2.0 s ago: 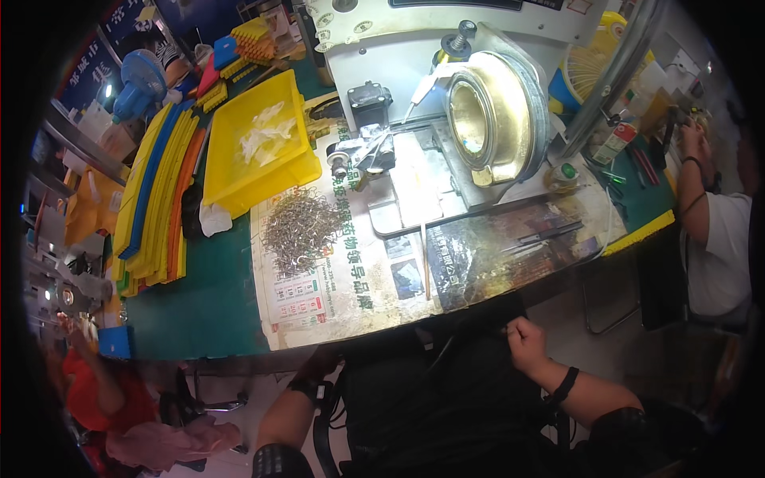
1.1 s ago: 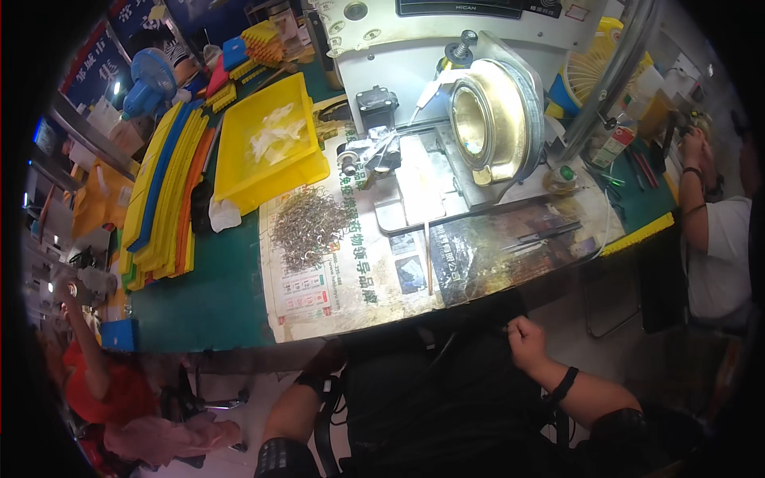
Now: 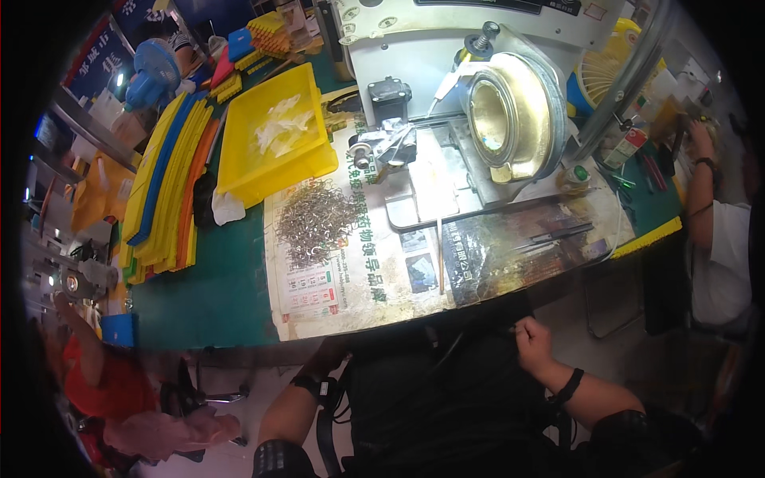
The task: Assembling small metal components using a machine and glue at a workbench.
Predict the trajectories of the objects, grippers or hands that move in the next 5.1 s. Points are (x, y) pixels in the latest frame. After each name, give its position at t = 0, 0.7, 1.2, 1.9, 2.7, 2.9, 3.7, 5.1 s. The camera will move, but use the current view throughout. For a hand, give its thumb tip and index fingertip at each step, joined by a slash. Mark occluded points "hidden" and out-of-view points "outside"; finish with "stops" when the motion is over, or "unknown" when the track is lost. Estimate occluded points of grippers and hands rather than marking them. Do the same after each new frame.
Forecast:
black chair with armrests: (326, 422) (326, 422) (326, 422) (326, 422) (326, 422) (326, 458) (326, 420) (320, 403)
left hand: (350, 346)/(354, 341) (343, 350)/(345, 349) (345, 351)/(346, 350) (348, 349)/(349, 343) (317, 413)/(318, 405) (322, 416)/(317, 407) (329, 383)/(323, 379) (328, 183)/(331, 158)
right hand: (516, 326)/(515, 330) (512, 324)/(511, 328) (512, 325)/(510, 328) (516, 318)/(515, 324) (548, 358)/(550, 347) (545, 368)/(553, 348) (543, 325)/(539, 321) (393, 242)/(390, 204)

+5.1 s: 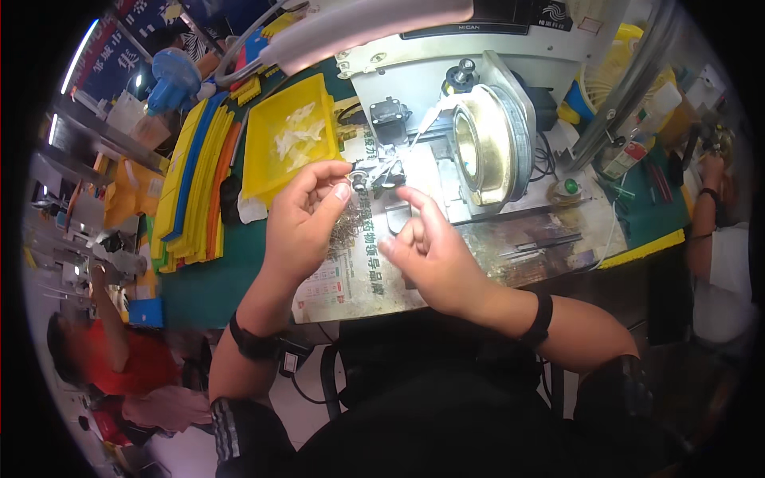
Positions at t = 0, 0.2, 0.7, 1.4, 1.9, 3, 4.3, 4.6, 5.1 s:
left hand: (346, 195)/(349, 173) (342, 176)/(346, 157) (400, 150)/(409, 157) (397, 141)/(402, 147) (374, 161)/(365, 161) (381, 167)/(377, 163) (399, 148)/(410, 153) (391, 169)/(396, 161) (408, 236)/(419, 224)
right hand: (395, 245)/(397, 211) (398, 174)/(403, 151) (412, 164)/(404, 165) (415, 168)/(405, 163) (420, 188)/(410, 183) (410, 192)/(405, 180) (406, 145)/(400, 157) (437, 201)/(423, 214) (443, 263)/(426, 246)

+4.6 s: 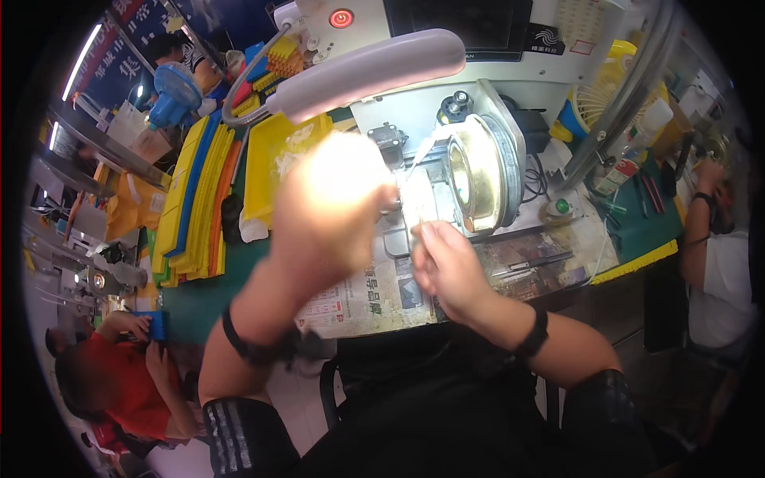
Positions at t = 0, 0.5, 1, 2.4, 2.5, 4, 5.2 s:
thin wooden glue stick: hidden hidden (486, 289) (436, 278) stops
left hand: (381, 200)/(385, 192) (400, 262)/(410, 250) (387, 276)/(395, 266) (382, 281)/(392, 268) (382, 281)/(392, 268) (378, 260)/(358, 219) (369, 354)/(369, 338)
right hand: (427, 225)/(415, 238) (435, 285)/(418, 269) (466, 272)/(454, 259) (527, 235)/(556, 188) (527, 234)/(556, 189) (527, 234)/(549, 199) (517, 231)/(536, 200)

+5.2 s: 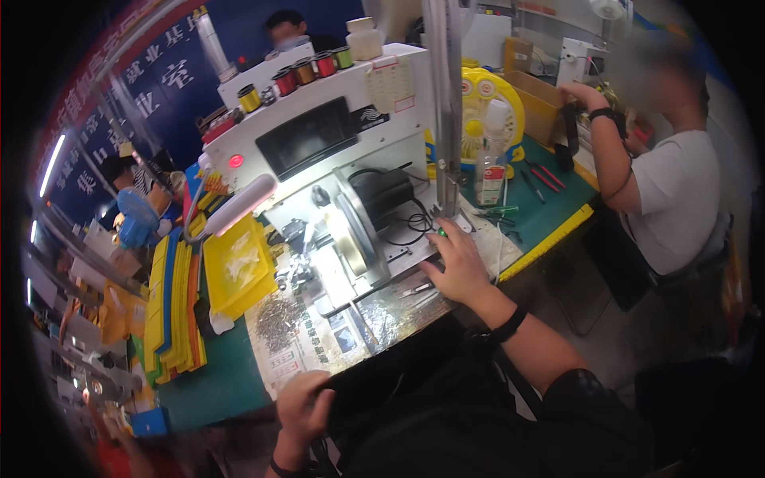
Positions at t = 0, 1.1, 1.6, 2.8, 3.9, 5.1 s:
stainless steel thermos: hidden hidden hidden (256, 157) (340, 418) outside
round steel thermos lid: hidden hidden hidden (250, 145) (356, 411) (477, 350)
left hand: (329, 391)/(324, 377) (384, 429)/(383, 418) outside/(453, 469) (273, 162)/(258, 155) (370, 431)/(341, 380) outside/(274, 461)
right hand: (424, 266)/(430, 236) (431, 257)/(435, 229) (432, 254)/(436, 226) (446, 270)/(446, 240) (367, 443)/(342, 383) (477, 385)/(479, 343)

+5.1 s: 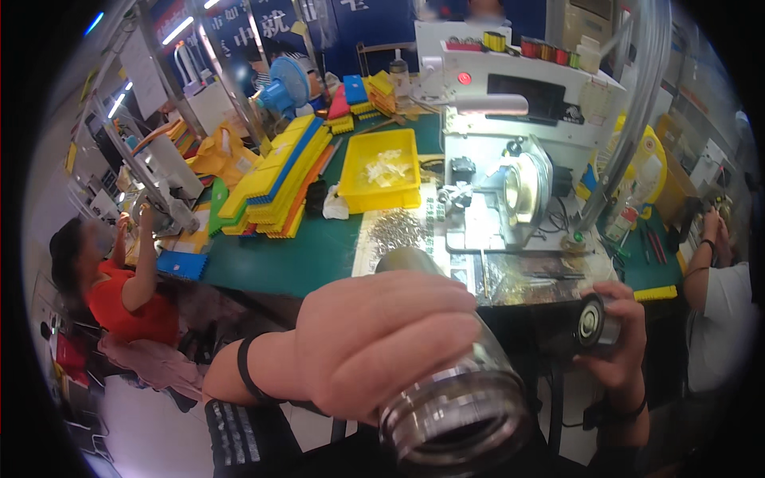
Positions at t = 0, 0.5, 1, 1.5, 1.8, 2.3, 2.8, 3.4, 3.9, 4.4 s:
stainless steel thermos: (440, 353) (455, 344) (456, 305) (495, 303) (511, 332) (465, 342) (453, 321) (440, 305) (439, 252) (410, 195)
round steel thermos lid: (595, 324) (596, 332) (595, 329) (593, 326) (592, 323) (589, 323) (577, 320) (565, 313) stops
left hand: (458, 368)/(462, 314) (483, 441)/(503, 438) outside outside (532, 442)/(600, 449) (473, 344)/(488, 263) (458, 315)/(460, 259) (458, 331)/(465, 278) (468, 400)/(490, 400) (499, 445)/outside
right hand: (573, 361)/(605, 314) (575, 365)/(606, 315) (573, 363)/(602, 311) (572, 359)/(602, 307) (573, 358)/(602, 307) (573, 357)/(599, 305) (562, 354)/(585, 299) (551, 348)/(572, 294) (546, 353)/(568, 298) (544, 350)/(566, 293)

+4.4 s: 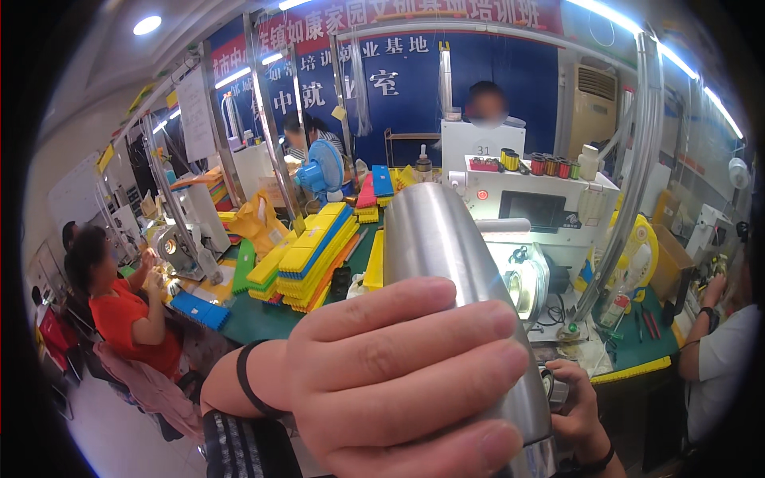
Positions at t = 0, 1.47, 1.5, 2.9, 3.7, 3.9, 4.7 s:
stainless steel thermos: (460, 320) (466, 415) (466, 415) (406, 266) (458, 179) (459, 187) hidden
round steel thermos lid: (553, 390) (495, 405) (497, 402) (410, 218) (461, 163) (461, 173) hidden
left hand: (492, 434)/(513, 422) (470, 440)/(493, 392) (469, 440)/(493, 391) (421, 272)/(408, 239) (463, 185)/(454, 177) (464, 198)/(456, 187) (428, 231)/(425, 220)
right hand: (536, 421)/(556, 374) (504, 427)/(503, 385) (501, 421)/(503, 375) (548, 371)/(551, 340) (565, 370)/(562, 369) (566, 370)/(561, 368) (554, 362)/(556, 353)

